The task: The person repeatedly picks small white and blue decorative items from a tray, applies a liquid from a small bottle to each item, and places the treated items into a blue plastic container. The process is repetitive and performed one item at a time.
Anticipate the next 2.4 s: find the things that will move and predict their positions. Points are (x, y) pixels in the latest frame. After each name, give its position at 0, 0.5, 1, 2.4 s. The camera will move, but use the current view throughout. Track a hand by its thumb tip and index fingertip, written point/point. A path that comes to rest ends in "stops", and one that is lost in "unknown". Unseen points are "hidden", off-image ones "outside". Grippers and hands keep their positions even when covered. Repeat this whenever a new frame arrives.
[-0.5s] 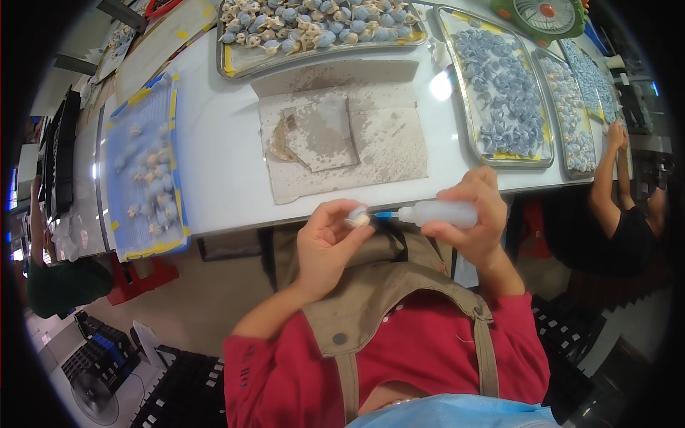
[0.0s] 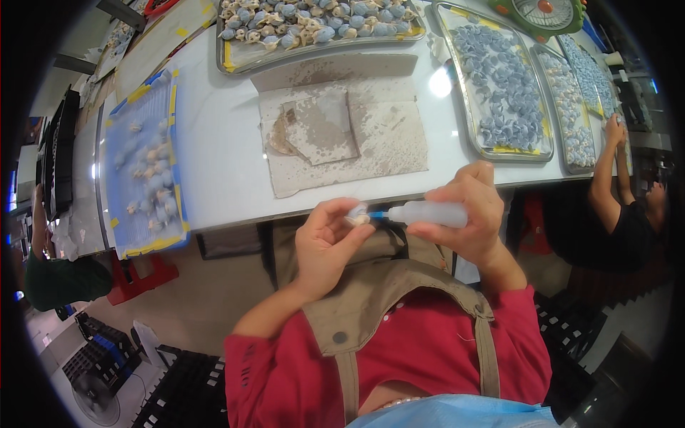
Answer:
small blue and white figurine: (359, 216) (356, 213) (350, 210) (370, 197)
translucent glue bottle with blue tip: (427, 214) (432, 209) (429, 194) (387, 120)
left hand: (367, 231)/(355, 201) (362, 225)/(351, 202) (352, 219)/(342, 197) (372, 214)/(365, 183)
right hand: (411, 228)/(436, 199) (415, 221)/(441, 195) (415, 201)/(438, 177) (430, 149)/(421, 142)

